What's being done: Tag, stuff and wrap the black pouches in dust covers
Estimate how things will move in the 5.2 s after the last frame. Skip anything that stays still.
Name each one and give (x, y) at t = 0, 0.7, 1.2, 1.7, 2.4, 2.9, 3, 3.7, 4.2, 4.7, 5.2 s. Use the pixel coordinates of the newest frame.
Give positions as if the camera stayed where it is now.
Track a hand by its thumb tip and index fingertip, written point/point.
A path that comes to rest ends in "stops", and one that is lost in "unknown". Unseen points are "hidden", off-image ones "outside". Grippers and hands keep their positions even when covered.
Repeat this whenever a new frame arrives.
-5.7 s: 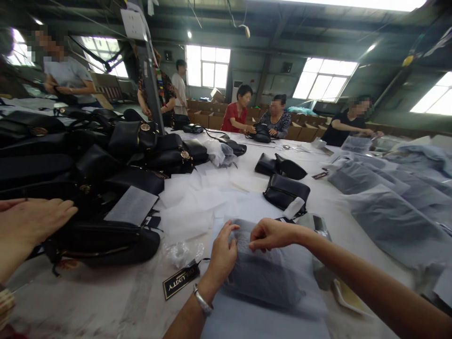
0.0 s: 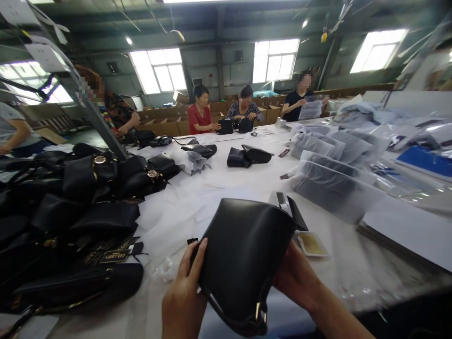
black leather pouch with tag: (244, 259) (243, 262) (239, 257) (241, 248) (240, 248) (241, 249) (241, 249) (240, 250) (240, 258) (238, 251) (241, 252)
white dust cover sheet: (282, 309) (282, 309) (282, 309) (282, 309) (282, 309) (282, 309) (223, 203) (227, 206) (238, 235) (242, 246) (241, 289)
left hand: (190, 276)/(200, 242) (212, 303)/(203, 270) (195, 296)/(203, 279) (236, 271)/(239, 246) (233, 270)/(238, 245) (237, 271)/(238, 248) unknown
right hand: (282, 230)/(257, 239) (267, 248)/(268, 236) (264, 239)/(262, 226) (280, 245)/(277, 232) (279, 221)/(276, 220) (234, 202)/(233, 196) (234, 202)/(233, 196) (242, 211)/(237, 212) (254, 242)/(244, 235) (264, 263)/(251, 260) outside/(264, 325)

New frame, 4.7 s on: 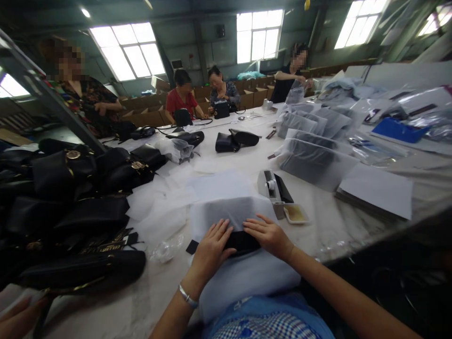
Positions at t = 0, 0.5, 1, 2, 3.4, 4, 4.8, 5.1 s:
white dust cover sheet: (232, 220) (236, 265) (243, 292) (236, 247) (232, 230) (233, 229) (230, 231) (228, 230)
piece of clear tape: hidden hidden hidden hidden hidden hidden (280, 198) (278, 213)
left hand: (232, 247)/(234, 228) (231, 254)/(234, 232) (236, 249)/(235, 233) (226, 236)/(232, 232) (220, 226)/(221, 219) (234, 236)/(238, 226) stops
right hand: (254, 234)/(243, 232) (264, 295)/(257, 283) (254, 259)/(252, 263) (247, 279)/(237, 266) (243, 218)/(245, 220) (246, 214)/(242, 210) (279, 195)/(278, 197) (283, 213)/(280, 213)

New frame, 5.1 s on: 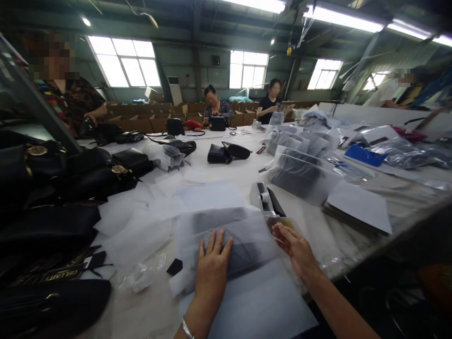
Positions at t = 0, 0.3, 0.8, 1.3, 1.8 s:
piece of clear tape: (274, 226) (277, 224) (245, 227) (234, 215) hidden
right hand: (279, 226)/(275, 226) (277, 227)/(276, 229) (247, 233)/(249, 234) (236, 224)/(240, 215) (272, 208)/(273, 214)

